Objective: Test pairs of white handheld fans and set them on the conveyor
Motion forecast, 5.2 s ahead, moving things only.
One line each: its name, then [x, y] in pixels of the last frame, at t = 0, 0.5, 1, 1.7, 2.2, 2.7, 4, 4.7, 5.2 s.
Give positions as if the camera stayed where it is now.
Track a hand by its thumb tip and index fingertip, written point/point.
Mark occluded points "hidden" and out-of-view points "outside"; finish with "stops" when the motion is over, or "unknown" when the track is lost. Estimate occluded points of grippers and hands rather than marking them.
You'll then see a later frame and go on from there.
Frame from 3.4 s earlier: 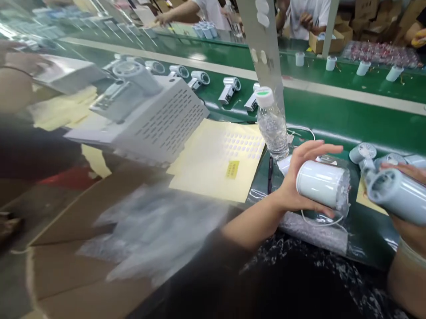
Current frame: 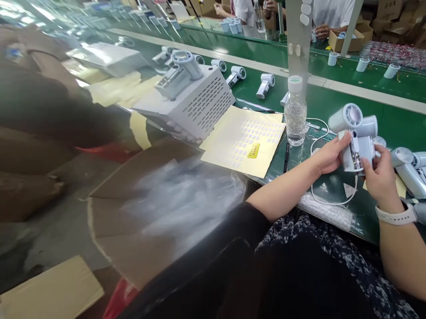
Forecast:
white handheld fan: [347, 133] [337, 133] [330, 129] [323, 130] [329, 133] hidden [349, 134] stops
white handheld fan: [365, 138] [356, 131] [345, 126] [341, 124] [345, 124] [392, 138] [388, 146] [384, 149] [384, 148]
white charging cable: [331, 203] [331, 203] [320, 193] [322, 194] [334, 200] [326, 196] stops
left hand: [354, 125]/[358, 135] [343, 132]/[340, 141] [317, 112]/[338, 133] [306, 110]/[337, 128] [315, 122]/[343, 136] unknown
right hand: [362, 154]/[370, 146] [343, 179]/[344, 180] [332, 171]/[339, 183] [342, 165]/[343, 179] [349, 168]/[348, 183] [363, 165]/[372, 152] [368, 163]/[371, 158] [372, 161]/[371, 154] [370, 161]/[368, 157]

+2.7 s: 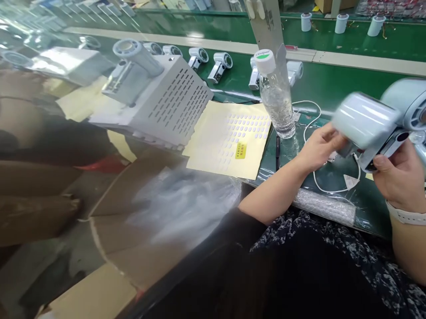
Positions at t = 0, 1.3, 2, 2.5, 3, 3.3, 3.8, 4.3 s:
white handheld fan: hidden [347, 119] [346, 123] [347, 121] [344, 126] [350, 128] [350, 131] [343, 131]
white handheld fan: [401, 120] [396, 129] [391, 133] [390, 132] [389, 134] [388, 137] [384, 140] [382, 140]
right hand: [365, 155]/[375, 137] [372, 153]/[375, 145] [376, 150]/[374, 140] [374, 149]/[372, 145] [386, 141]/[372, 147] [408, 133]/[374, 134] [398, 134]/[376, 137] [394, 135]/[376, 137]

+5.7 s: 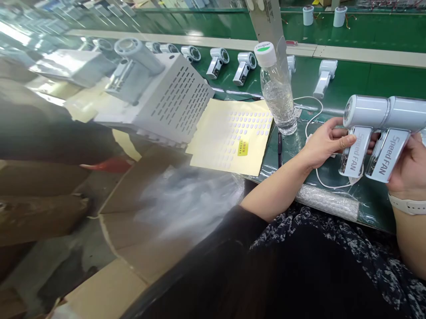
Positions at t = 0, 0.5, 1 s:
left hand: [366, 139]/[353, 126] [363, 139]/[357, 119] [360, 141]/[360, 120]
right hand: [397, 136]/[399, 128] [400, 141]/[394, 133] [406, 146]/[406, 129]

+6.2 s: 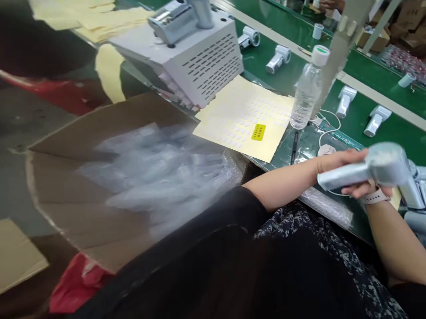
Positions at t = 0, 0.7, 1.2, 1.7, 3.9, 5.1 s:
white handheld fan: [371, 168] [358, 160] [359, 161] [358, 163] [375, 155] hidden
white handheld fan: [345, 100] [345, 100] [345, 100] [345, 100] hidden [335, 129]
white handheld fan: [377, 120] [377, 120] [377, 120] [377, 120] hidden [361, 131]
white charging cable: [322, 137] [322, 137] [322, 137] [322, 137] [322, 137] [325, 198]
small white wiping cloth: [326, 151] [375, 164] [376, 168] [375, 168] [307, 135] [307, 135]
left hand: [380, 150]/[389, 173] [361, 146]/[372, 168] [362, 146]/[367, 169] [360, 149]/[367, 171] [367, 168]/[370, 161] [327, 108]/[349, 136]

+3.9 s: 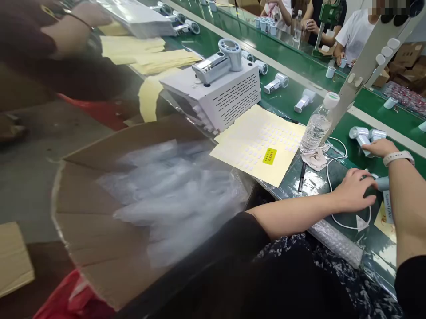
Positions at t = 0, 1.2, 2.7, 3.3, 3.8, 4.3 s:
white handheld fan: hidden [344, 156] [346, 154] [365, 173] [370, 171] [366, 170]
white handheld fan: hidden [368, 161] [367, 158] [409, 188] [404, 189] [403, 190]
white charging cable: [338, 222] [332, 229] [346, 231] [338, 227] stops
left hand: [375, 197]/[377, 189] [336, 137]/[356, 164] [357, 149]/[363, 163] [382, 197]/[372, 180] [379, 204]/[368, 178] [378, 198]/[364, 179]

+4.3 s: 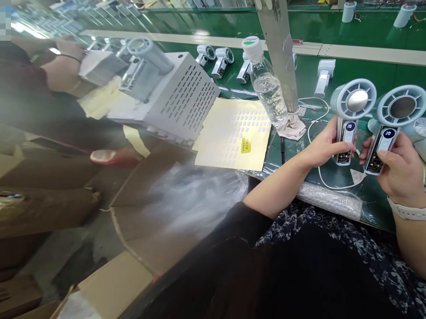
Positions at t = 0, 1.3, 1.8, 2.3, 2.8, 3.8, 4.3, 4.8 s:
white handheld fan: [350, 115] [348, 118] [357, 122] [350, 129] [351, 127] [359, 125] stops
white handheld fan: [393, 123] [388, 126] [394, 130] [395, 137] [399, 136] [397, 131] stops
left hand: [363, 143]/[350, 127] [361, 132]/[341, 120] [355, 124]/[347, 125] [366, 153]/[359, 136] [347, 131]/[353, 126] [354, 126]/[343, 130] [362, 127]/[345, 131] [358, 129]/[348, 129]
right hand: [372, 150]/[379, 140] [390, 132]/[377, 138] [398, 131]/[381, 133] [403, 135]/[371, 136] [415, 135]/[395, 135] [404, 128]/[397, 124] [397, 135]/[385, 130] [382, 156]/[394, 133]

